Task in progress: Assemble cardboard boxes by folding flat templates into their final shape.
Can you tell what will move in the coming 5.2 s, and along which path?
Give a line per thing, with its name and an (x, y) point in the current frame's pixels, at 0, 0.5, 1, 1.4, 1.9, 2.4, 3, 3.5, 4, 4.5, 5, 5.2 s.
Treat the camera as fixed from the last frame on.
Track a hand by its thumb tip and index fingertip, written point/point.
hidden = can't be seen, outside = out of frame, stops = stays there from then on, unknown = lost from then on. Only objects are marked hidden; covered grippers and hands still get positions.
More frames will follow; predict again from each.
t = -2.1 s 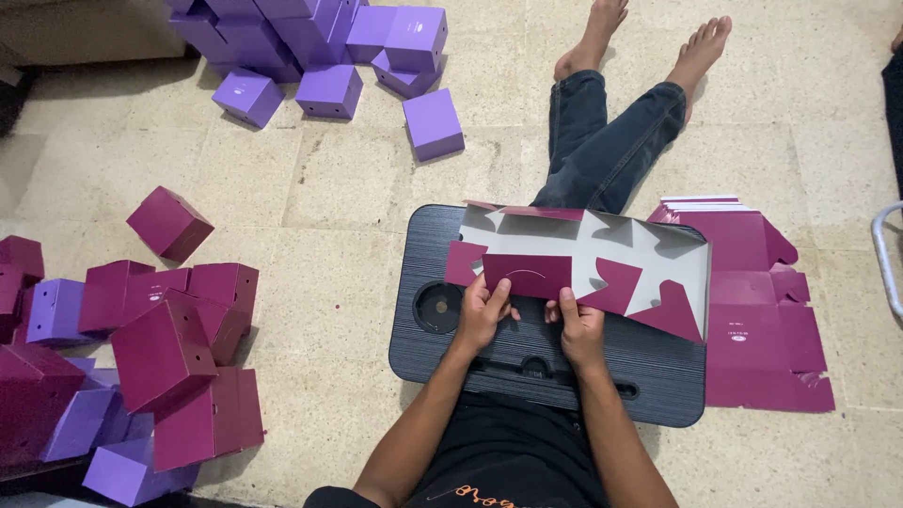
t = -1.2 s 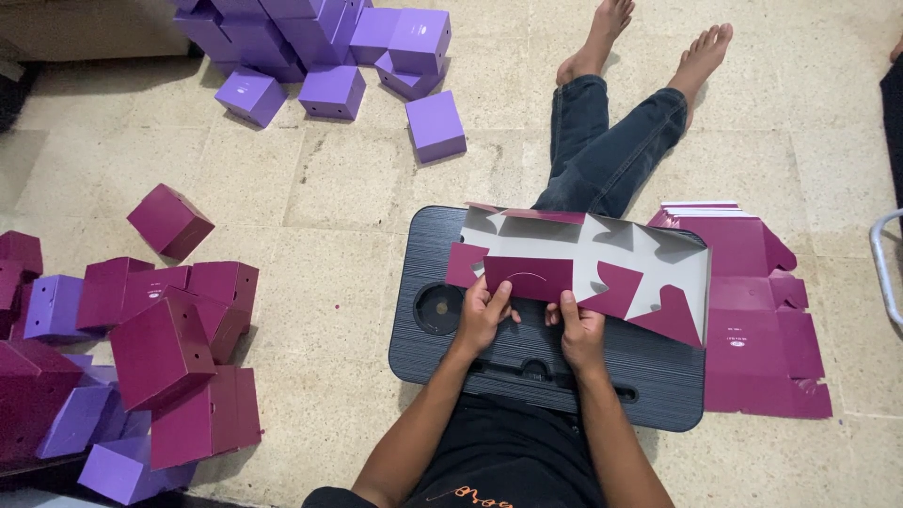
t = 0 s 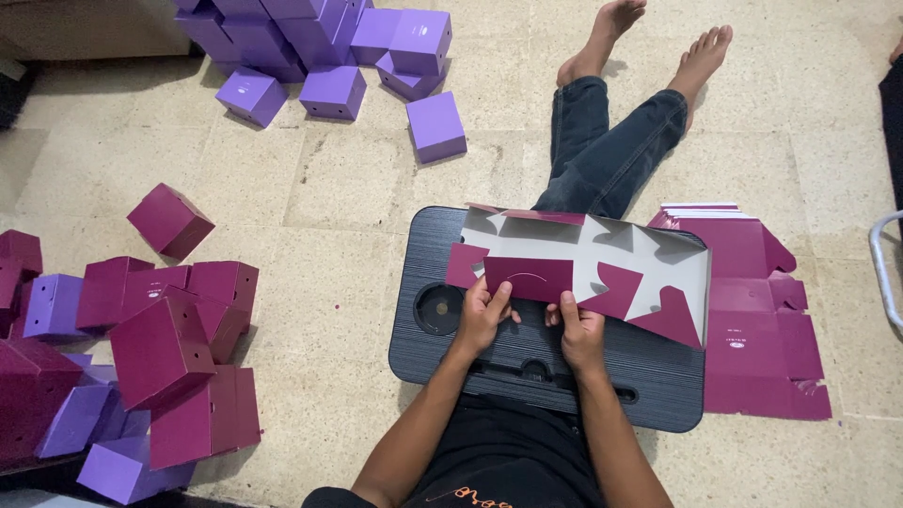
left hand: (509, 281)/(514, 286) (509, 281)/(513, 286) (509, 281)/(514, 285) (510, 283)/(513, 287) (514, 287)/(517, 287) (510, 306)/(511, 300) (498, 333)/(498, 300) (460, 308)/(456, 295) (462, 304)/(462, 306) (459, 295)/(461, 308) (489, 320)/(487, 297) (506, 320)/(491, 288)
right hand: (566, 293)/(549, 312) (566, 292)/(550, 311) (567, 292)/(550, 311) (566, 294)/(551, 313) (556, 315)/(547, 340) (590, 333)/(611, 315) (615, 318)/(617, 313) (613, 313)/(617, 308) (613, 313)/(615, 308) (613, 312)/(615, 313) (611, 316)/(613, 318) (610, 318)/(613, 321)

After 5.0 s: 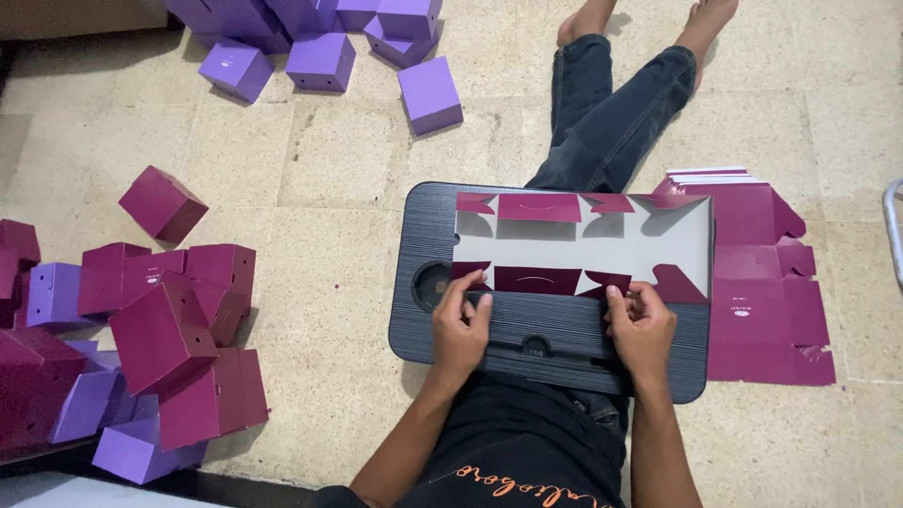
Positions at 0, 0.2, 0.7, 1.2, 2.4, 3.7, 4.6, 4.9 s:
maroon cardboard box template: (581, 248) (579, 249) (575, 242) (580, 239) (556, 236) (547, 237) (563, 241) (549, 241)
left hand: (486, 298)/(483, 275) (503, 298)/(487, 265) (512, 278)/(513, 291) (517, 278)/(514, 280) (526, 292)/(519, 290) (523, 295)/(519, 280) (474, 288)/(471, 289) (499, 296)/(482, 295)
right hand: (611, 290)/(614, 291) (610, 291)/(613, 294) (609, 292)/(610, 289) (600, 289)/(603, 283) (552, 300)/(542, 282) (552, 291)/(549, 282) (562, 286)/(561, 286) (550, 294)/(550, 290)

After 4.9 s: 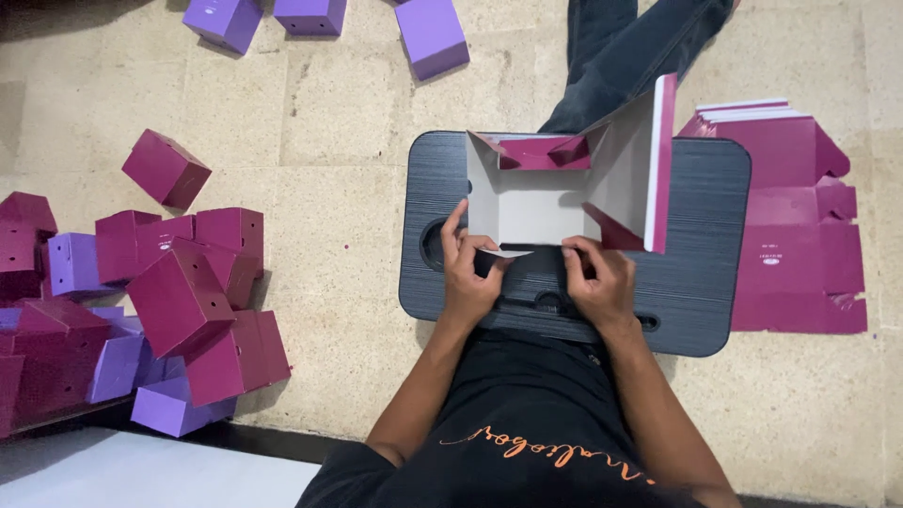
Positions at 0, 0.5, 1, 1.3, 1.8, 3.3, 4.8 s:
maroon cardboard box template: (564, 189) (576, 185) (575, 188) (559, 183) (531, 199) (543, 167) (542, 190)
left hand: (510, 251)/(491, 251) (526, 243)/(520, 232) (527, 250)/(541, 243) (564, 288)/(570, 260) (568, 291)/(580, 258) (539, 225)/(547, 228) (535, 246)/(570, 204)
right hand: (566, 247)/(565, 243) (559, 254)/(556, 249) (564, 256)/(564, 251) (578, 255)/(600, 214) (600, 228)/(600, 211) (584, 240)/(592, 237) (577, 260)/(594, 269)

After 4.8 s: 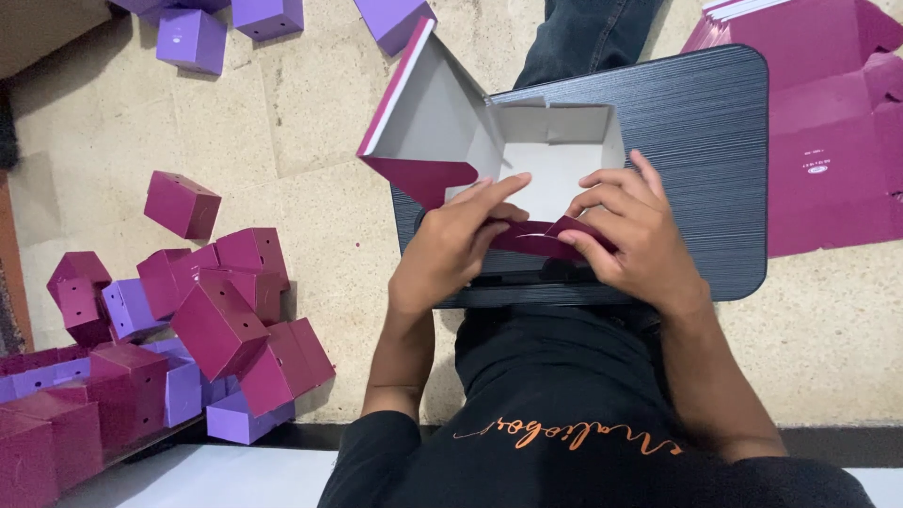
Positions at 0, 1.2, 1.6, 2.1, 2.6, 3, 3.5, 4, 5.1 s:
maroon cardboard box template: (501, 162) (562, 152) (558, 153) (556, 155) (540, 171) (528, 165) (517, 187) (522, 195) (532, 154)
left hand: (506, 225)/(528, 175) (568, 232)/(589, 203) (544, 234)/(591, 201) (534, 243)/(584, 228) (515, 214)/(544, 204) (499, 175)/(463, 152) (449, 154)/(432, 122) (457, 158)/(449, 128) (454, 145)/(438, 102)
right hand: (557, 231)/(580, 236) (560, 243)/(566, 229) (588, 213)/(586, 215) (610, 168)/(598, 155) (618, 187)/(616, 185) (584, 222)/(582, 224) (594, 206)/(609, 196) (580, 159)/(611, 117) (603, 114)/(626, 47)

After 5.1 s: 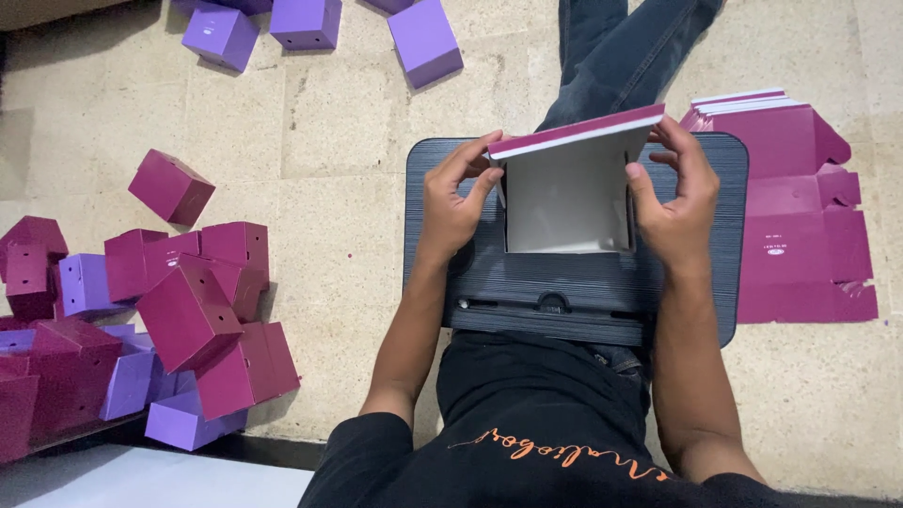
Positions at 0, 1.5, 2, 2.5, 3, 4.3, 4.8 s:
maroon cardboard box template: (569, 186) (562, 188) (563, 184) (570, 167) (573, 160) (562, 173) (563, 173)
left hand: (501, 166)/(496, 126) (494, 160)/(501, 128) (492, 156)/(501, 124) (505, 146)/(515, 112) (506, 152)/(516, 119) (518, 195)/(514, 187) (511, 206)/(509, 193)
right hand: (633, 163)/(661, 112) (637, 165)/(654, 122) (637, 161)/(654, 121) (645, 150)/(663, 107) (641, 152)/(660, 109) (619, 194)/(623, 191) (618, 207)/(621, 195)

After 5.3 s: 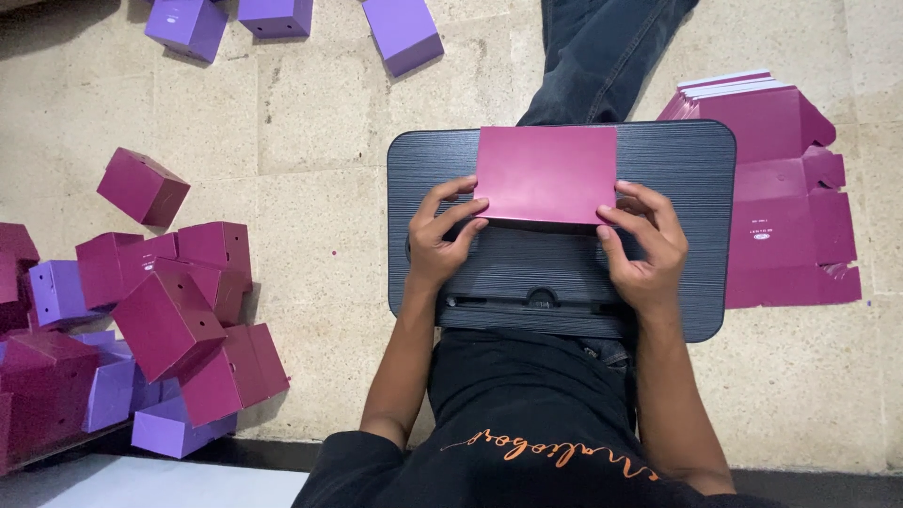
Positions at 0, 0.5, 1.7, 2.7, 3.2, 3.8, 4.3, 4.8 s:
maroon cardboard box template: (546, 176) (544, 179) (544, 179) (544, 179) (543, 182) (548, 177) (545, 202) (554, 184)
left hand: (488, 218)/(488, 202) (487, 222)/(486, 207) (487, 224)/(488, 208) (487, 220)/(489, 205) (494, 217)/(474, 192) (490, 217)/(472, 180) (480, 235)/(456, 189) (484, 231)/(482, 191)
right hand: (599, 221)/(599, 207) (596, 228)/(595, 216) (594, 230)/(593, 218) (590, 229)/(593, 217) (590, 225)/(625, 183) (592, 229)/(617, 190) (646, 255)/(611, 225) (651, 254)/(624, 196)

